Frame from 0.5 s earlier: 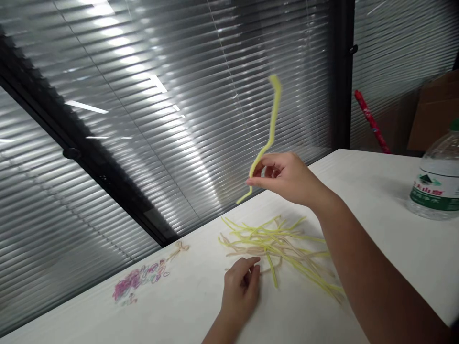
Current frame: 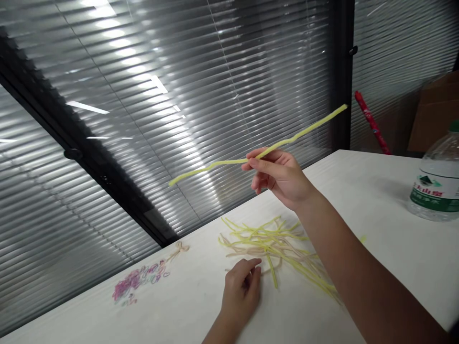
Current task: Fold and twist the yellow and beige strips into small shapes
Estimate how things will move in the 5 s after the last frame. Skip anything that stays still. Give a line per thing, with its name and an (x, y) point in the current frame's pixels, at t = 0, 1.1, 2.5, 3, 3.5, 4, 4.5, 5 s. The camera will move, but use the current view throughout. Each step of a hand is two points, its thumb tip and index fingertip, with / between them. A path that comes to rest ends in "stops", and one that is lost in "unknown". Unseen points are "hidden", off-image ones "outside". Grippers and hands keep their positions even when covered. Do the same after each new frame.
yellow pipe cleaner: (260, 157) (260, 156) (232, 176) (217, 188) (204, 182) (202, 187) (204, 190) (211, 192)
left hand: (257, 270)/(262, 264) (258, 271)/(264, 265) (259, 271)/(264, 266) (225, 224)/(226, 217) (209, 187)/(213, 187) (206, 189)/(208, 182) (208, 189)/(209, 191) (216, 196)/(219, 204)
right hand: (251, 161)/(246, 158) (263, 150)/(250, 156) (230, 189)/(230, 179) (230, 196)/(226, 197) (232, 190)/(221, 190) (226, 201)/(218, 209) (227, 211)/(224, 218) (238, 185)/(219, 185)

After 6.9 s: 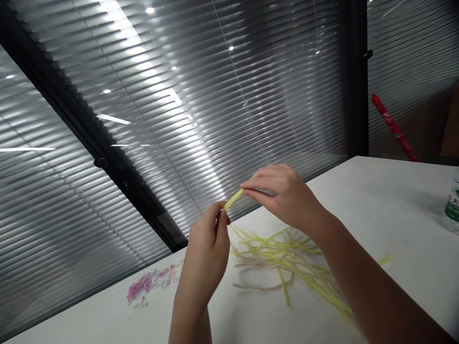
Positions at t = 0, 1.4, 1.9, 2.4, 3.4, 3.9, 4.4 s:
yellow pipe cleaner: (233, 200) (211, 210) (210, 210) (215, 209) (215, 200) (204, 209) (214, 194)
left hand: (231, 213)/(235, 217) (197, 199)/(203, 203) (197, 198)/(202, 204) (207, 198)/(214, 197) (226, 203)/(224, 190) (225, 198)/(248, 198) (220, 197)/(225, 194)
right hand: (246, 191)/(241, 192) (226, 216)/(218, 226) (220, 221)/(216, 226) (231, 224)/(218, 225) (228, 209)/(220, 214) (225, 209)/(217, 209) (229, 195)/(226, 194)

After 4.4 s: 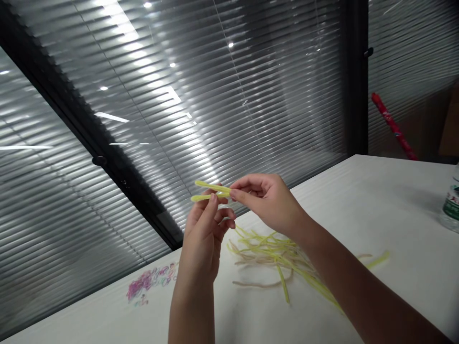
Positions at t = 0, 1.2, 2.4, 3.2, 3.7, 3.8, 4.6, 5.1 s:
yellow pipe cleaner: (214, 192) (224, 189) (230, 191) (229, 193) (234, 191) (233, 191) (236, 195) (243, 207)
left hand: (220, 194)/(225, 192) (212, 197)/(208, 186) (218, 205)/(222, 198) (218, 202)/(211, 187) (218, 208)/(220, 197) (219, 209)/(221, 197) (217, 207)/(224, 199) (220, 211)/(232, 209)
right hand: (229, 193)/(226, 192) (237, 190)/(233, 190) (245, 188)/(240, 193) (247, 190)/(243, 197) (245, 188)/(242, 189) (245, 185)/(241, 188) (248, 195)/(243, 187) (258, 217)/(252, 218)

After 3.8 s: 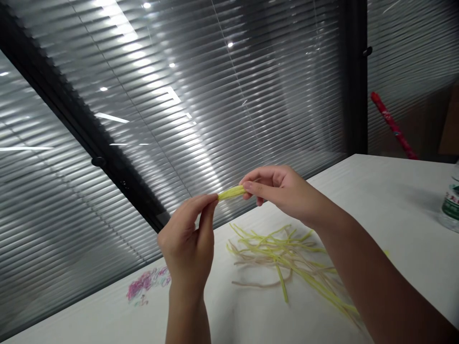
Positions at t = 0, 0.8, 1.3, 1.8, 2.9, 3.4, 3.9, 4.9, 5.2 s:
yellow pipe cleaner: (231, 192) (234, 196) (241, 208) (238, 202) (190, 208) (226, 332) stops
left hand: (217, 210)/(219, 198) (215, 208)/(222, 200) (218, 212)/(229, 210) (216, 209)/(227, 205) (180, 204)/(175, 199) unknown
right hand: (243, 186)/(239, 188) (246, 195)/(241, 188) (256, 217)/(250, 219) (253, 210)/(249, 206) (266, 223)/(263, 210) (274, 241)/(273, 233) (274, 229)/(270, 226) (255, 172)/(257, 176) (247, 181)/(249, 185)

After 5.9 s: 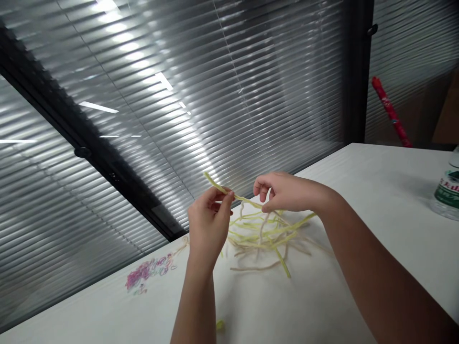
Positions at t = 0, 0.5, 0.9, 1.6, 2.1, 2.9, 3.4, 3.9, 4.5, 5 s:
yellow pipe cleaner: (250, 202) (229, 198) (220, 193) (214, 192) (214, 187) (225, 191) (202, 186) (204, 188) (199, 188) (200, 188)
left hand: (234, 194)/(234, 196) (213, 190)/(212, 190) (206, 188)/(204, 187) (197, 189)/(195, 188) (197, 188)/(194, 191) (210, 189)/(207, 193) (199, 185)/(198, 186) (208, 189)/(208, 186) (198, 187)/(196, 189) (203, 186)/(201, 187)
right hand: (266, 210)/(259, 199) (276, 205)/(269, 199) (264, 217)/(266, 207) (277, 202)/(275, 197) (251, 181)/(250, 185) (238, 178)/(234, 185) (232, 192)/(225, 204) (238, 204)/(224, 212) (223, 204)/(226, 208) (229, 201)/(242, 214)

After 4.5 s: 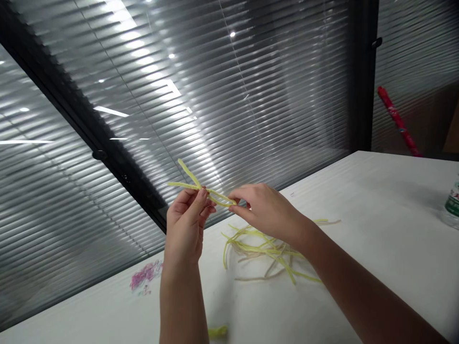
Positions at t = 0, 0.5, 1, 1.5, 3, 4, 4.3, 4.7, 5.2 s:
yellow pipe cleaner: (208, 191) (210, 192) (213, 196) (235, 200) (232, 203) (232, 188) (230, 186) (227, 186) (210, 187)
left hand: (208, 190)/(206, 192) (213, 189)/(211, 190) (217, 191)/(216, 187) (241, 202)/(248, 200) (231, 196)/(233, 198) (246, 199)/(245, 187) (246, 195)/(244, 190) (239, 196)/(240, 193) (220, 187)/(223, 187)
right hand: (230, 207)/(233, 211) (236, 205)/(248, 218) (231, 208)/(232, 208) (232, 185)/(230, 192) (236, 205)/(224, 206) (236, 204)/(244, 205) (235, 203)/(245, 208) (232, 205)/(247, 212) (225, 200)/(227, 196)

